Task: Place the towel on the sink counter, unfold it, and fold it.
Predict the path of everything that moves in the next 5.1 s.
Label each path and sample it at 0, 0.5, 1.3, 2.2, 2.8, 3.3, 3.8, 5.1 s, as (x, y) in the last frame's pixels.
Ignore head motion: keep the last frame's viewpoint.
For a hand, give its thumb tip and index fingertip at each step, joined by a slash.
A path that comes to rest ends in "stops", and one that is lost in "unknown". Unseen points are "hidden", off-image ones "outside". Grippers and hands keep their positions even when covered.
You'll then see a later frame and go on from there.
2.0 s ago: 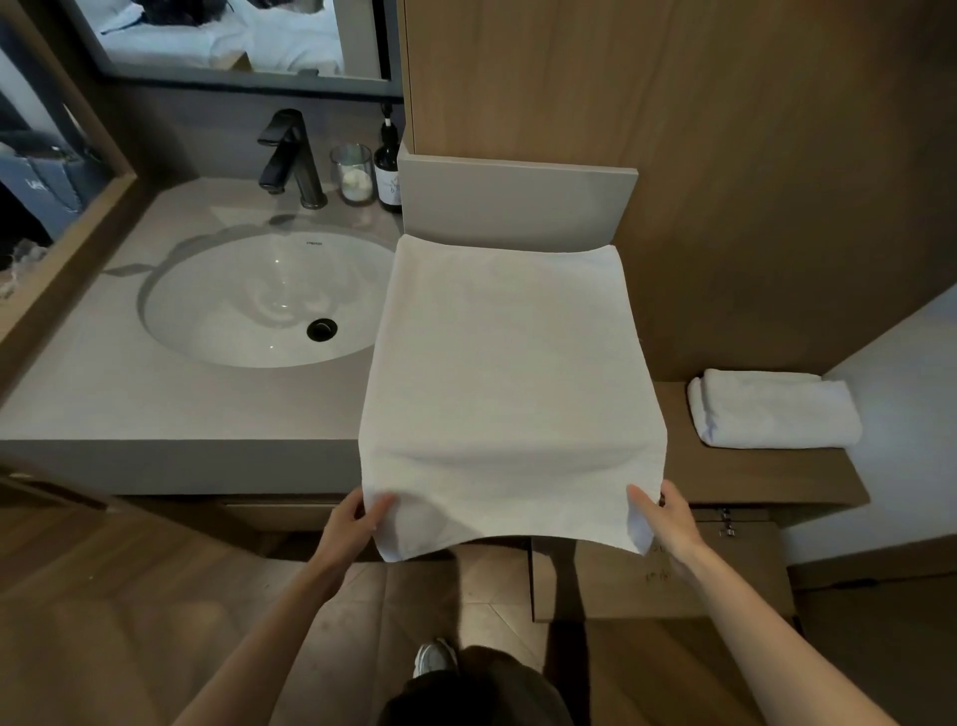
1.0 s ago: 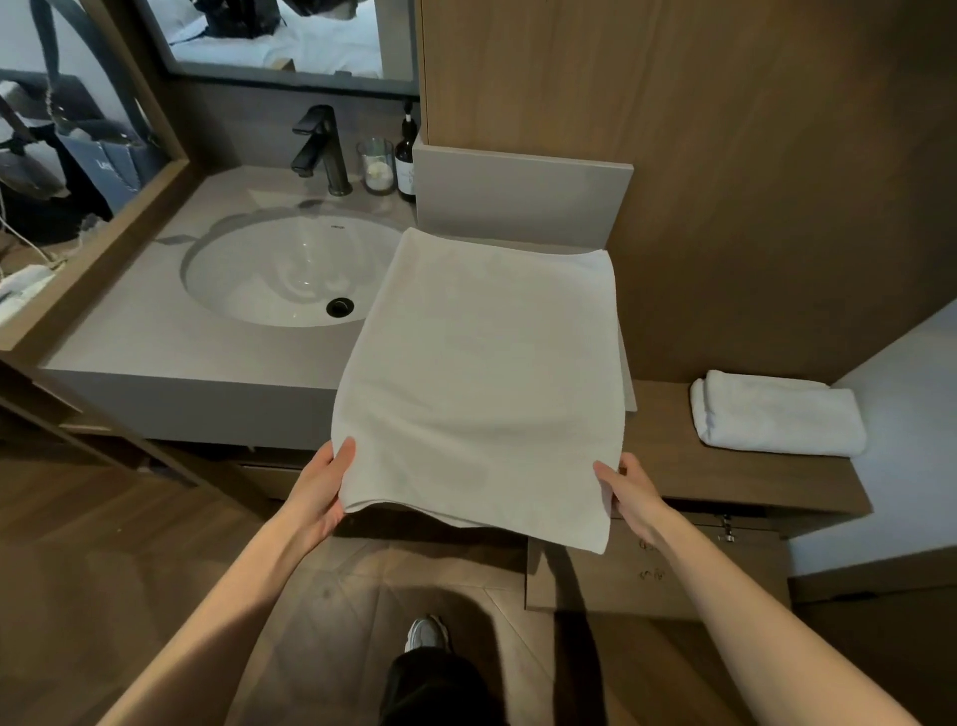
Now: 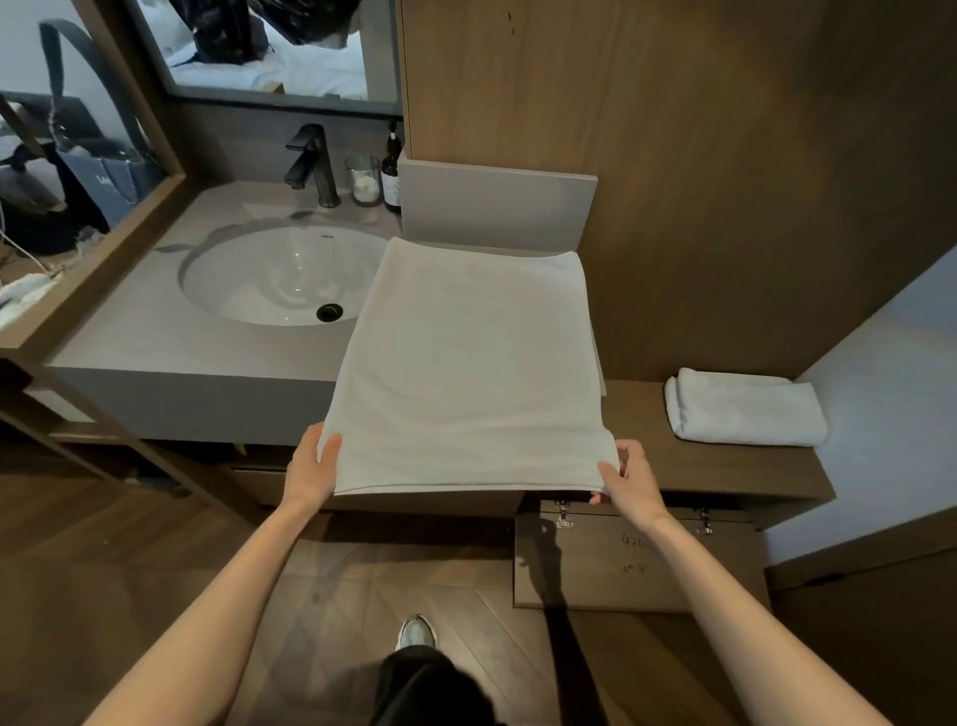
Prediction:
white hand towel: (474, 371) (481, 389) (479, 348) (476, 327) stops
left hand: (338, 433)/(331, 423) (349, 479)/(377, 485) (339, 419)/(351, 411) (366, 321)/(368, 338) (362, 336)/(360, 359) (365, 333)/(356, 343) (467, 373)/(465, 354) (368, 395)/(413, 361)
right hand: (599, 464)/(605, 444) (621, 491)/(590, 479) (615, 414)/(615, 397) (594, 330)/(591, 338) (596, 355)/(597, 369) (598, 358)/(610, 360) (473, 369)/(482, 340) (570, 411)/(539, 363)

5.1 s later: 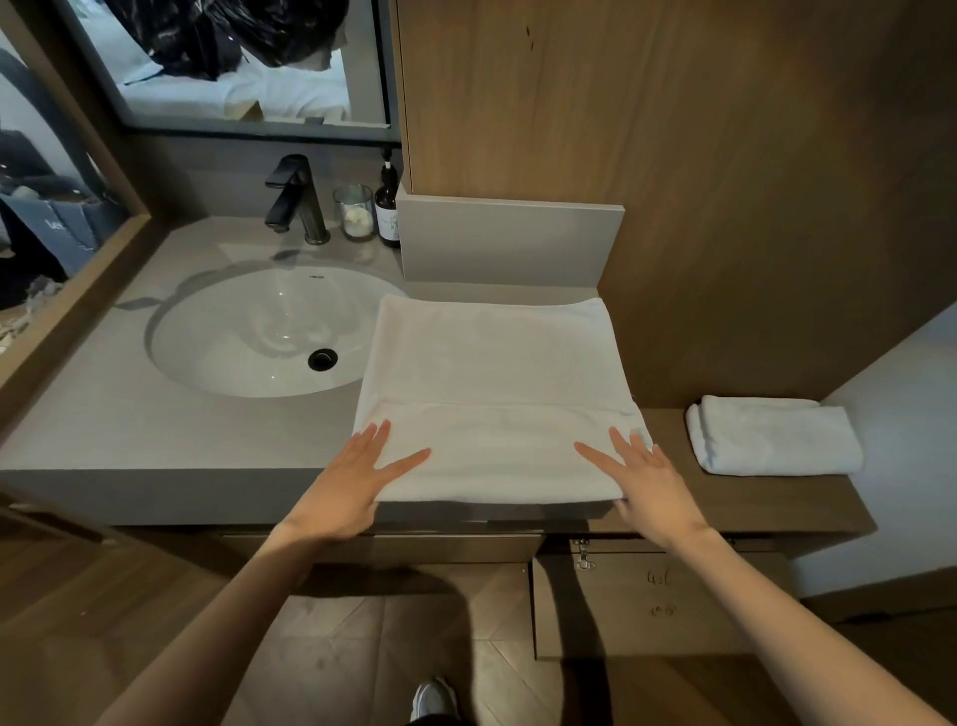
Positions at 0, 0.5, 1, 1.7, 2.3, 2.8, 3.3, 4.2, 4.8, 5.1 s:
white hand towel: (501, 401) (506, 412) (508, 393) (507, 370) (509, 372) (507, 371) (499, 369) stops
left hand: (376, 484)/(429, 445) (362, 441)/(349, 421) (375, 342)/(365, 341) (397, 313)/(386, 321) (395, 339)/(385, 353) (392, 340)/(382, 352) (382, 348)/(380, 328) (452, 355)/(436, 322) (416, 349)/(395, 327) (397, 346)/(401, 324)
right hand: (614, 490)/(576, 435) (648, 452)/(664, 435) (649, 380)/(666, 377) (630, 342)/(634, 340) (626, 358)/(628, 362) (633, 350)/(630, 368) (589, 359)/(599, 332) (575, 359)/(584, 329) (586, 359)/(608, 329) (582, 358)/(591, 323)

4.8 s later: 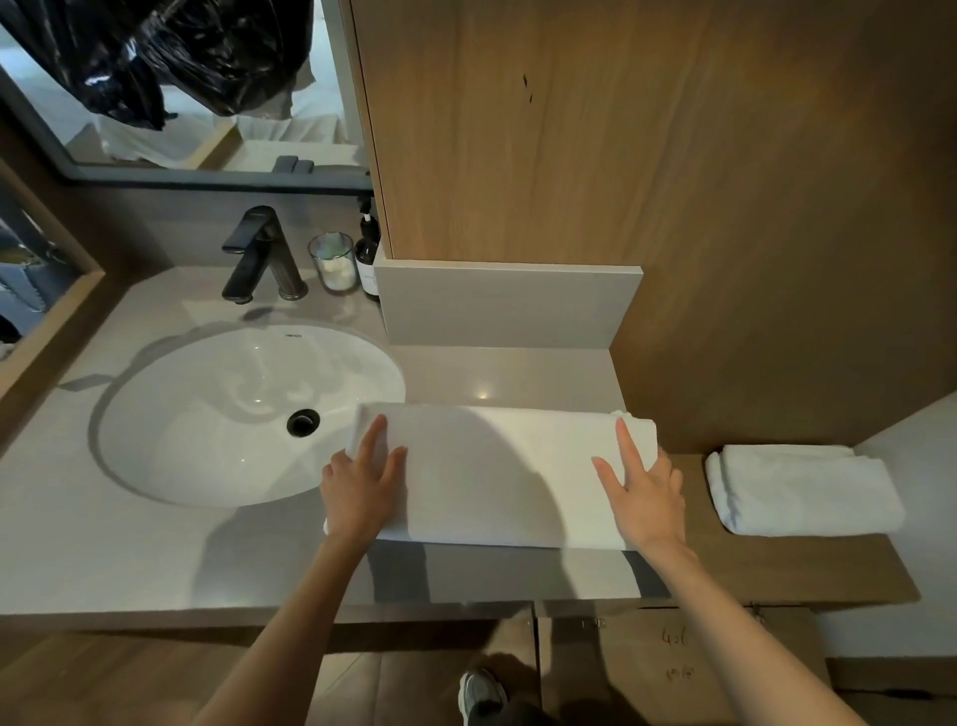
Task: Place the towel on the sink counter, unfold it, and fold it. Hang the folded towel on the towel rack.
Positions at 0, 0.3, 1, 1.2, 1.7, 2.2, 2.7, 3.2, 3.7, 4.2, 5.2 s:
white hand towel: (501, 476) (494, 474) (539, 352) (534, 262) outside hidden hidden hidden hidden hidden hidden
left hand: (398, 445)/(375, 415) (377, 440)/(381, 411) (492, 218)/(477, 160) (533, 69)/(536, 14) outside unknown
right hand: (598, 459)/(624, 418) (593, 453)/(603, 409) (507, 224)/(510, 198) (559, 96)/(564, 73) outside unknown

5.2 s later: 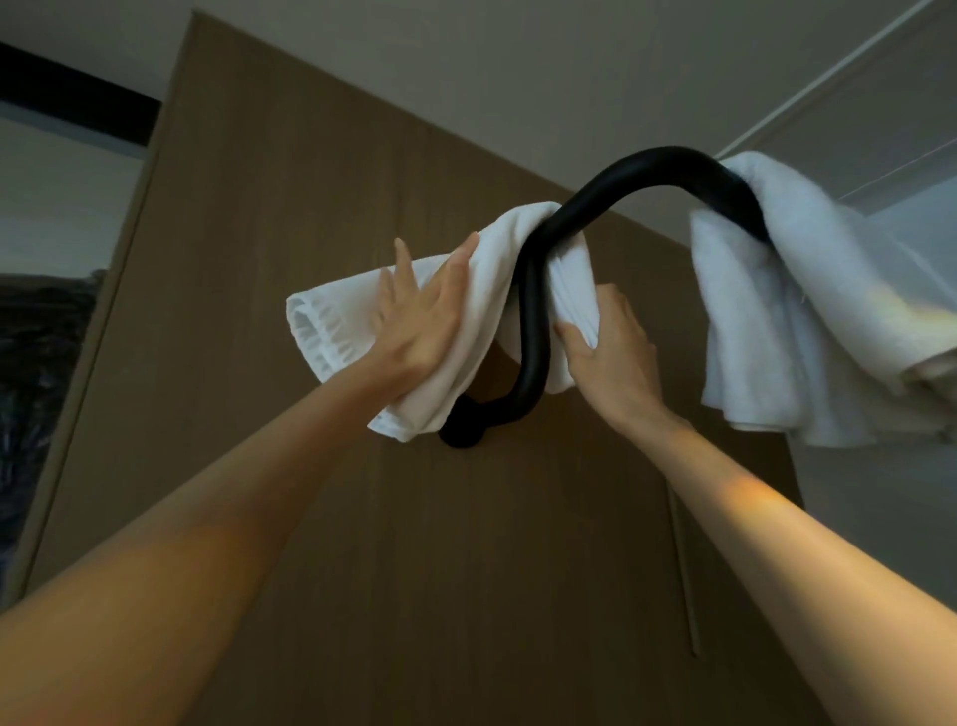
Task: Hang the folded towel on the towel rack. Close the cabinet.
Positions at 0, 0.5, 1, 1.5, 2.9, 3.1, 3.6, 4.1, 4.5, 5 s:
white hand towel: (471, 307) (482, 305) (523, 301) (506, 295) (535, 275) (540, 273) (541, 281) (586, 281) stops
left hand: (463, 251)/(475, 224) (482, 298)/(447, 277) (527, 239)/(479, 229) (503, 201)/(472, 262) (538, 282)/(480, 242) (544, 333)/(494, 241) (518, 379)/(512, 280) (505, 436)/(493, 314) outside/(605, 594) unknown
right hand: (564, 315)/(578, 305) (562, 328)/(578, 311) (564, 385)/(601, 344) (588, 300)/(556, 316) (596, 336)/(614, 291) (563, 361)/(607, 288) (578, 366)/(611, 276) (661, 387)/(647, 322) outside/(937, 637) unknown

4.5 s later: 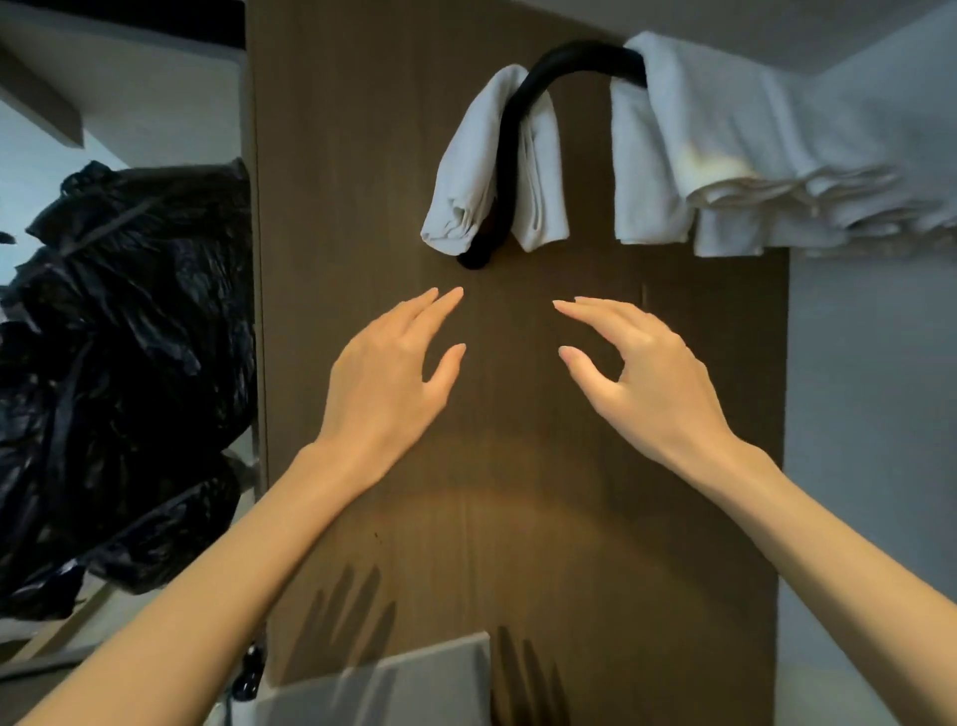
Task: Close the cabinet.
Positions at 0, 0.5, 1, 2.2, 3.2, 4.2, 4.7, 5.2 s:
left hand: (457, 343)/(454, 282) (655, 553)/(639, 474) outside/(882, 672) outside outside outside outside outside
right hand: (566, 345)/(561, 296) (806, 611)/(770, 539) outside outside outside outside outside outside

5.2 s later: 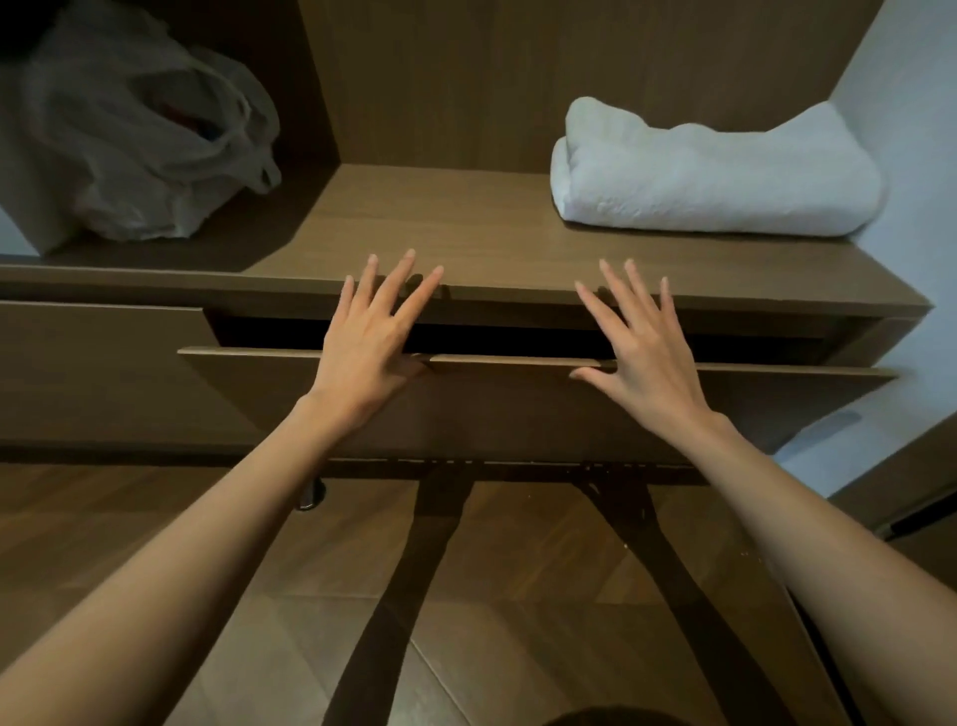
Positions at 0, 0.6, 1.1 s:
wooden fold-down cabinet door: (523, 407) (515, 379) (514, 361)
left hand: (421, 365)/(434, 268) (426, 324)/(429, 259) (432, 311)/(435, 250)
right hand: (576, 372)/(586, 282) (563, 332)/(579, 267) (564, 333)/(573, 265)

